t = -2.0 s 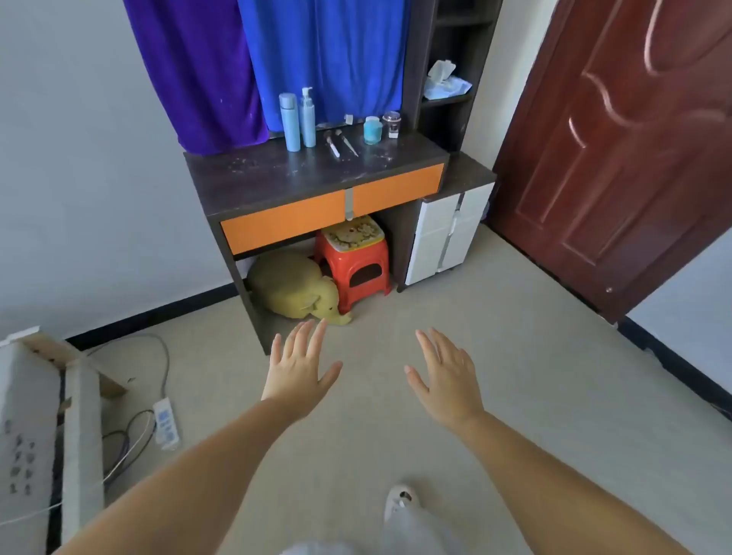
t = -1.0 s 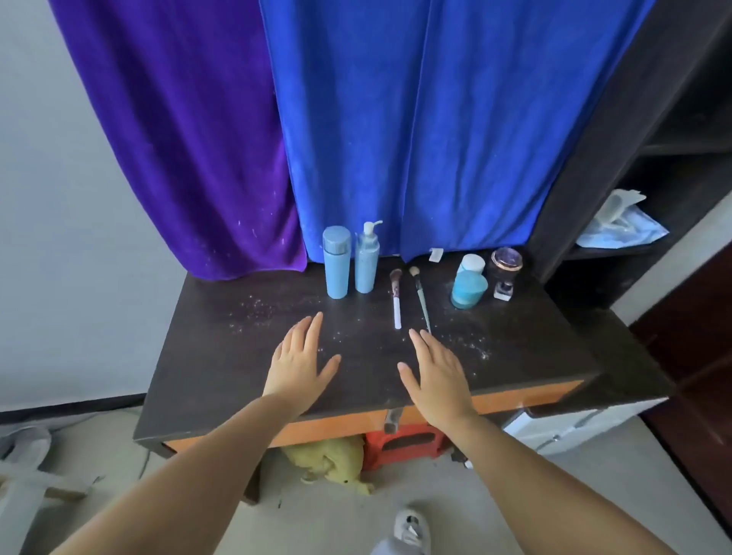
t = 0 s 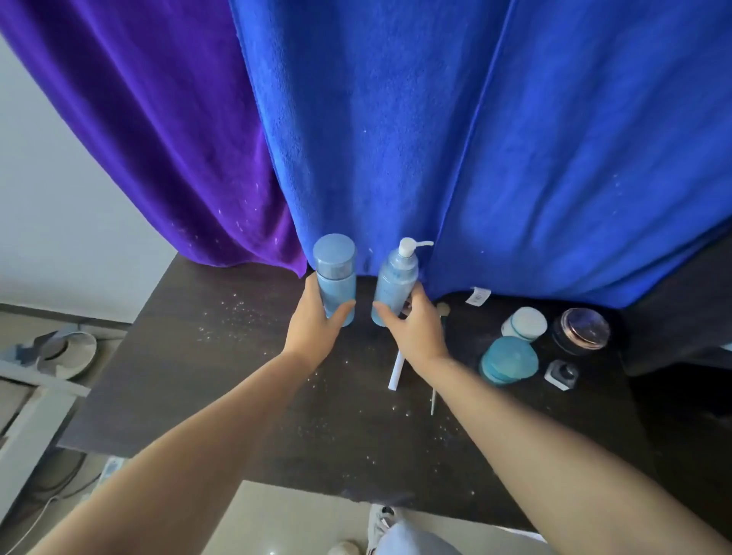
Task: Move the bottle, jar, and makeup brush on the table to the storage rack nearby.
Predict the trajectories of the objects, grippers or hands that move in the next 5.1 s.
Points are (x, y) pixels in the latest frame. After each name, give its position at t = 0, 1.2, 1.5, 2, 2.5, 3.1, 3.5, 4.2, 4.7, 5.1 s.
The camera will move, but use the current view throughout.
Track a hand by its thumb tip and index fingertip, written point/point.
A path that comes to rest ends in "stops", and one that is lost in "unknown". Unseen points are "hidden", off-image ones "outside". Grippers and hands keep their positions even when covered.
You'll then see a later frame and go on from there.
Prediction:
tall blue capped bottle: (335, 278) outside outside outside outside outside stops
blue pump bottle: (396, 283) outside outside outside outside outside stops
teal jar: (509, 360) (509, 360) (509, 360) (509, 360) (509, 360) (509, 360) (513, 360) outside outside outside
small square bottle with black cap: (562, 374) (562, 374) (562, 374) (562, 374) (562, 374) (562, 374) (563, 374) outside outside outside
left hand: (352, 302)/(333, 279) outside outside outside outside (731, 362)/(728, 321) (527, 379)/(499, 330) outside outside outside
right hand: (373, 304)/(390, 286) outside outside outside outside outside (556, 382)/(572, 355) outside outside outside

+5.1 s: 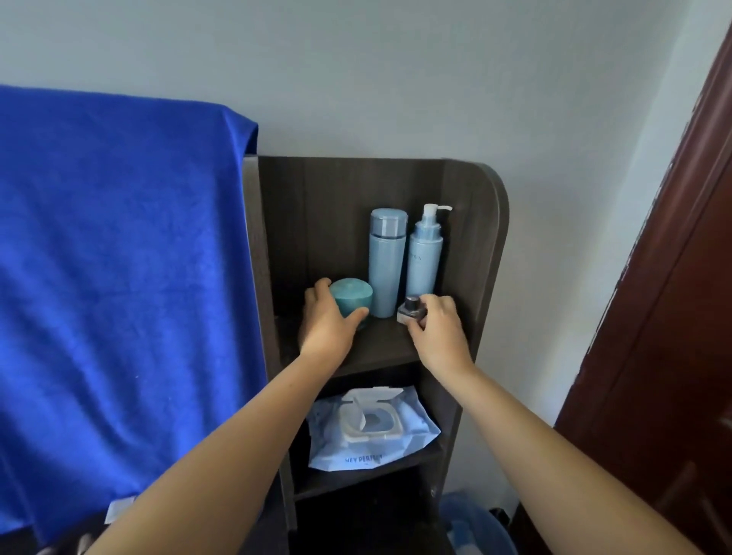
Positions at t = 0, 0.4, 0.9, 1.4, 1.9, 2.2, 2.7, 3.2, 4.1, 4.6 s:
white-handled makeup brush: outside outside outside outside (182, 384) (320, 309) (295, 319) (304, 356) stops
green-handled makeup brush: outside outside outside outside (252, 377) (356, 327) (343, 354) (334, 348) stops
white jar with blue stripe: (175, 518) (175, 518) (175, 518) (175, 518) (175, 518) (175, 518) (175, 518) (175, 518) (168, 521) (211, 431)
clear jar with rose-gold lid: (245, 504) (245, 504) (245, 504) (245, 504) (245, 504) (245, 504) (245, 504) (245, 504) (231, 509) (322, 412)
left hand: (364, 306)/(328, 277) (325, 380)/(319, 340) outside outside (193, 419)/(177, 401) (320, 335)/(318, 311) (305, 350)/(298, 326) (172, 442)/(167, 435) (180, 530)/(165, 498) (241, 458)/(204, 387)
right hand: (407, 317)/(415, 303) (367, 361)/(372, 343) outside outside (258, 386)/(259, 384) (351, 319)/(354, 321) (326, 327)/(333, 328) (295, 400)/(283, 407) (208, 538)/(244, 478) (289, 459)/(344, 374)

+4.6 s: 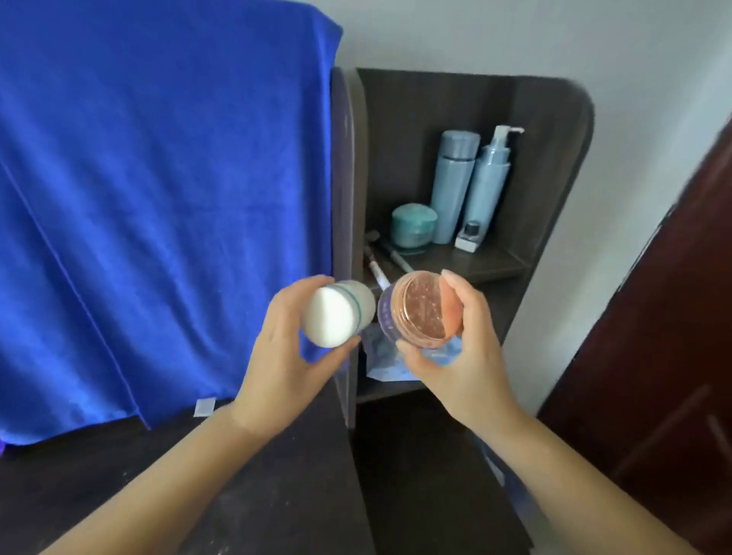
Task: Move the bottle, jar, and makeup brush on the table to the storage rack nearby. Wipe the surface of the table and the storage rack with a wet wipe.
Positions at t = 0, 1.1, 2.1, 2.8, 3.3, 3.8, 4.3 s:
white jar with blue stripe: (339, 314) (435, 251) (435, 251) (435, 251) (435, 251) hidden hidden
clear jar with rose-gold lid: (419, 309) (482, 251) (482, 251) (482, 251) (482, 251) hidden hidden
white wet wipe: hidden hidden (404, 341) (380, 394) (298, 498) (292, 526) (339, 509)
left hand: (364, 337)/(331, 277) (496, 308)/(495, 298) (391, 337)/(395, 347) (378, 388)/(384, 379) (275, 479)/(271, 504) (155, 554)/(156, 540) outside
right hand: (398, 343)/(439, 277) (505, 302)/(493, 294) (412, 340)/(412, 347) (400, 387)/(414, 403) (302, 477)/(299, 472) outside/(268, 536) (312, 535)/(326, 507)

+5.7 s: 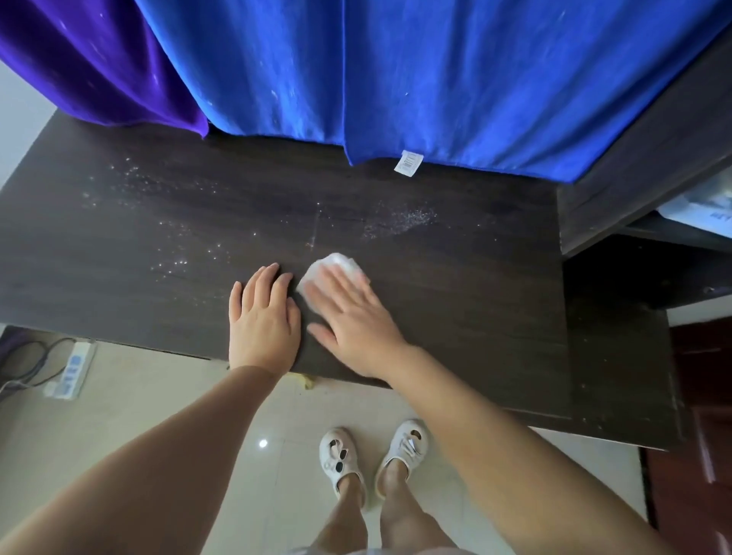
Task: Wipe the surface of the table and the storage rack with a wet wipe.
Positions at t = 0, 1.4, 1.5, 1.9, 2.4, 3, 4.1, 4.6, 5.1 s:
white wet wipe: (331, 280) (540, 209) (508, 207) (463, 186) (435, 210) (536, 320) (297, 313) (196, 288) (167, 277)
left hand: (287, 298)/(282, 279) (288, 299)/(283, 281) (288, 300)/(283, 282) (289, 299)/(282, 281) (289, 299)/(282, 280) (290, 300)/(282, 282) (127, 278)/(144, 261) (113, 267)/(132, 255) (119, 269)/(136, 258)
right hand: (314, 321)/(311, 285) (509, 213)/(521, 208) (468, 208)/(496, 197) (441, 204)/(444, 186) (409, 235)/(416, 202) (501, 335)/(521, 315) (263, 334)/(296, 305) (173, 331)/(188, 297) (119, 316)/(137, 286)

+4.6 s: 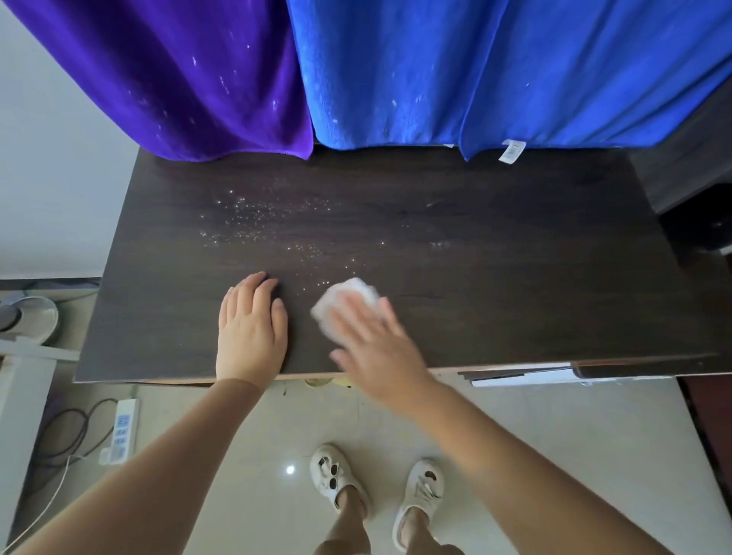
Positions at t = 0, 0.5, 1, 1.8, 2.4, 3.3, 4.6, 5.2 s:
white wet wipe: (344, 306) (315, 300) (372, 283) (421, 231) (450, 197) (345, 175) (198, 286) (139, 338)
left hand: (273, 298)/(270, 286) (275, 300)/(272, 288) (277, 300)/(276, 291) (290, 292)/(283, 281) (290, 291)/(282, 278) (291, 291)/(282, 277) (127, 310)/(134, 288) (75, 301)/(124, 293)
right hand: (338, 351)/(333, 317) (287, 346)/(282, 315) (336, 314)/(344, 283) (398, 260)/(397, 235) (427, 211)/(428, 196) (317, 199)/(325, 166) (153, 330)/(177, 286) (88, 386)/(114, 335)

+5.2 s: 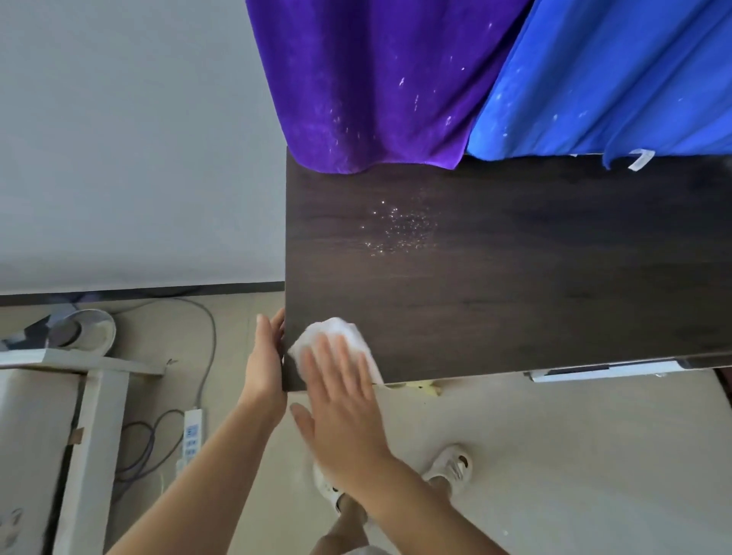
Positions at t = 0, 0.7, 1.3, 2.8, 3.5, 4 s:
white wet wipe: (334, 347) (297, 297) (501, 272) (304, 197) (310, 160) (428, 199)
left hand: (268, 313)/(303, 303) (255, 314)/(303, 310) (300, 275)/(290, 273) (297, 275)/(284, 271) (296, 273)/(284, 267) (292, 268)/(286, 261)
right hand: (299, 394)/(309, 344) (279, 336)/(265, 300) (469, 278)/(482, 258) (279, 219)/(274, 191) (290, 181)/(289, 155) (399, 216)/(411, 188)

